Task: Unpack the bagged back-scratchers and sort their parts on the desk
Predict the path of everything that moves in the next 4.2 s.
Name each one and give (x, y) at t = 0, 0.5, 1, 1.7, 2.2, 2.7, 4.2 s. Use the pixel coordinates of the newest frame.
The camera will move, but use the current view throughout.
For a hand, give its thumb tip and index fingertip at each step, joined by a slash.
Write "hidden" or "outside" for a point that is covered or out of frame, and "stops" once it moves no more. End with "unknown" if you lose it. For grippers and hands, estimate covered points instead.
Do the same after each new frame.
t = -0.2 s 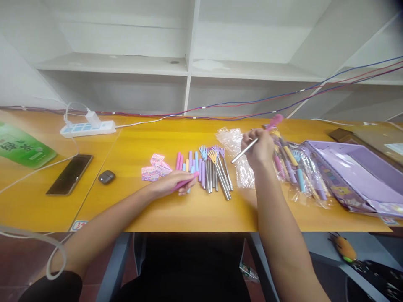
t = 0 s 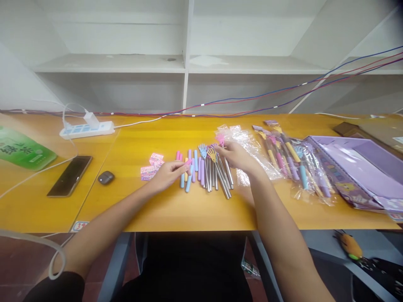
pink-clawed metal back-scratcher shaft: (223, 149) (214, 163) (210, 167) (208, 167) (208, 167) (208, 167) hidden
pink handle grip: (187, 168) (183, 175) (183, 192) stops
pink-clawed metal back-scratcher shaft: (275, 146) (275, 146) (275, 146) (287, 146) (291, 132) (354, 110) (170, 164)
pink handle grip: (281, 162) (281, 162) (281, 162) (286, 158) (288, 156) (305, 140) (181, 195)
clear plastic bag: hidden hidden hidden (289, 153) (291, 136) (343, 117) (176, 172)
small pink paper label: hidden hidden hidden hidden (292, 109) outside (164, 130)
left hand: (189, 165)/(188, 176) (187, 167)/(185, 165) (183, 174)/(186, 166) (180, 172)/(184, 167) (181, 174)/(183, 166) (181, 175)/(184, 166) (160, 148)/(173, 150)
right hand: (212, 147)/(219, 153) (202, 158)/(209, 145) (213, 145)/(212, 145) (273, 153)/(276, 158) (291, 144)/(303, 142) (337, 133)/(333, 131) (175, 171)/(171, 183)

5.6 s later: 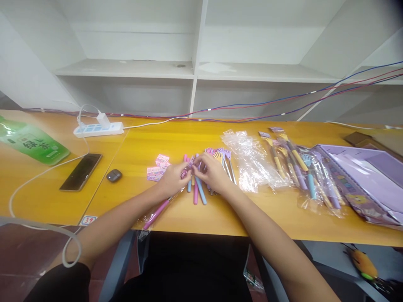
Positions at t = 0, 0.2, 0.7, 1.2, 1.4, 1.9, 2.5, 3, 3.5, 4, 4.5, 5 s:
pink-clawed metal back-scratcher shaft: (176, 188) (176, 188) (176, 188) (177, 188) (177, 188) (177, 198) (176, 192) (182, 179) (222, 147) (228, 146) stops
pink handle grip: (156, 216) (155, 216) (156, 215) (156, 214) (156, 215) (151, 218) (153, 218) (179, 215) (202, 167) (200, 163) (198, 160) (198, 160)
clear plastic bag: (166, 203) (165, 203) (165, 203) (166, 202) (167, 202) (165, 208) (166, 204) (179, 196) (223, 147) (229, 146) (232, 143) (235, 142)
small pink paper label: (192, 165) (192, 165) (193, 165) (195, 165) (195, 165) (200, 161) hidden hidden hidden hidden hidden hidden
left hand: (190, 172)/(193, 173) (190, 174)/(192, 176) (190, 174)/(193, 175) (189, 171)/(193, 172) (189, 171)/(193, 173) (194, 187)/(202, 188) (194, 179)/(199, 180) (178, 158)/(179, 150) (195, 174)/(193, 160) (193, 171)/(192, 167) (190, 166)/(192, 167) (192, 166)/(193, 165)
right hand: (193, 167)/(195, 166) (196, 168)/(197, 169) (199, 167)/(201, 167) (208, 157)/(201, 160) (202, 160)/(200, 162) (202, 154)/(204, 159) (200, 157)/(194, 166) (178, 193)/(184, 192) (216, 145)/(220, 153) (222, 143)/(227, 153) (230, 140)/(225, 147) (240, 137)/(239, 144)

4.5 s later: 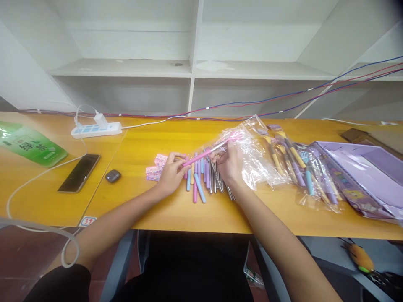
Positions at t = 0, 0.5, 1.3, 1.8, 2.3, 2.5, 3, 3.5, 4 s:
pink-clawed metal back-scratcher shaft: (225, 143) (223, 143) (226, 143) (230, 145) (228, 162) (227, 160) (227, 160) (226, 155) (226, 147)
clear plastic bag: (230, 141) (233, 140) (241, 134) (275, 130) (263, 146) (259, 150) (251, 159) stops
left hand: (189, 165)/(190, 166) (190, 165)/(192, 164) (189, 164)/(191, 163) (191, 165)/(192, 165) (182, 160)/(186, 167) (181, 160)/(185, 166) (181, 160)/(185, 166) (177, 157)/(182, 165) (188, 163)/(189, 162)
right hand: (228, 139)/(224, 145) (237, 135)/(237, 142) (263, 130)/(250, 138) (274, 130)/(274, 136) unknown

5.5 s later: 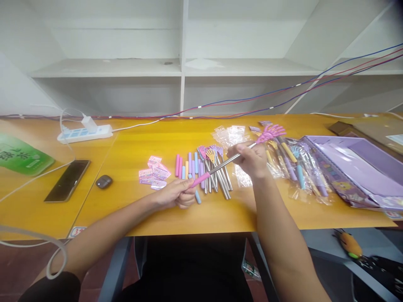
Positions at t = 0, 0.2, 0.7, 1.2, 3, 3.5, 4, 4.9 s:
pink-clawed metal back-scratcher shaft: (242, 154) (242, 149) (287, 136) (214, 167) (212, 170) (212, 170) (212, 170) hidden
pink handle grip: (198, 181) (195, 178) (176, 171) (174, 164) (182, 180) stops
yellow-clawed metal back-scratcher shaft: (258, 144) (258, 144) (258, 144) (258, 144) hidden (306, 111) (277, 113) (185, 173)
yellow handle grip: (266, 160) (266, 160) (266, 160) (266, 160) hidden (290, 143) (230, 137) (161, 204)
clear plastic bag: hidden hidden hidden hidden hidden (305, 113) (281, 110) (180, 178)
small pink paper label: (254, 129) (254, 129) (254, 129) (254, 129) (254, 129) (323, 75) (351, 69) (207, 147)
left hand: (196, 178)/(182, 191) (196, 177)/(182, 191) (192, 170)/(186, 185) (181, 168)/(184, 155) (185, 174)/(183, 166) (184, 176)/(184, 166) (183, 171)/(183, 164) (190, 175)/(190, 160)
right hand: (234, 146)/(244, 161) (240, 138)/(248, 154) (295, 127)/(291, 137) (207, 159)/(214, 162) unknown

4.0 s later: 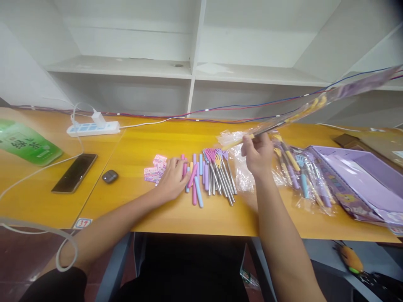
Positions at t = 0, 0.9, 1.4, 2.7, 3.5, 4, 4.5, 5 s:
yellow-clawed metal back-scratcher shaft: (290, 120) (194, 172) (189, 180) (175, 192) (176, 191) (174, 192) (170, 205) (173, 194)
yellow handle grip: (239, 141) (169, 201) (161, 205) (150, 215) (150, 216) (147, 218) (143, 222) (154, 226)
clear plastic bag: (293, 117) (187, 178) (182, 186) (166, 201) (166, 201) (164, 201) (162, 211) (169, 205)
small pink paper label: (368, 82) (216, 149) (214, 153) (195, 167) (196, 163) (200, 160) (184, 159) hidden
left hand: (189, 171)/(190, 164) (197, 175)/(197, 161) (191, 184)/(197, 181) (198, 179)/(198, 175) (195, 174)/(198, 169) (193, 177)/(198, 171) (192, 193)/(201, 191) (191, 172)/(192, 170)
right hand: (244, 136)/(244, 138) (190, 177)/(195, 186) (206, 153)/(210, 147) (199, 168)/(200, 168) (205, 159)/(201, 161) (206, 155)/(206, 160) (200, 160)/(200, 160) (197, 165)/(192, 168)

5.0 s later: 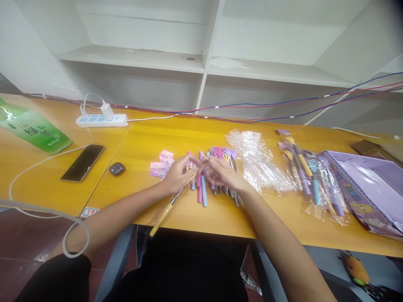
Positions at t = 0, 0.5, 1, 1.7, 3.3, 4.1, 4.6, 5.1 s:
yellow-clawed metal back-scratcher shaft: (181, 190) (190, 186) (231, 147) (260, 144) (236, 137) (220, 139) (223, 159) (233, 162)
yellow handle grip: (161, 221) (175, 225) (202, 166) (217, 165) (205, 167) (195, 161) (195, 167) (203, 183)
clear plastic bag: (174, 200) (185, 198) (234, 145) (276, 136) hidden (265, 161) stops
left hand: (199, 169)/(200, 167) (197, 161)/(201, 152) (203, 171)/(205, 161) (203, 174)/(204, 176) (207, 177)/(200, 184) (197, 167)/(196, 167) (197, 171)/(198, 169) (209, 177)/(195, 187)
right hand: (206, 162)/(200, 165) (192, 185)/(194, 183) (248, 136)/(245, 149) (312, 126)/(295, 137) unknown

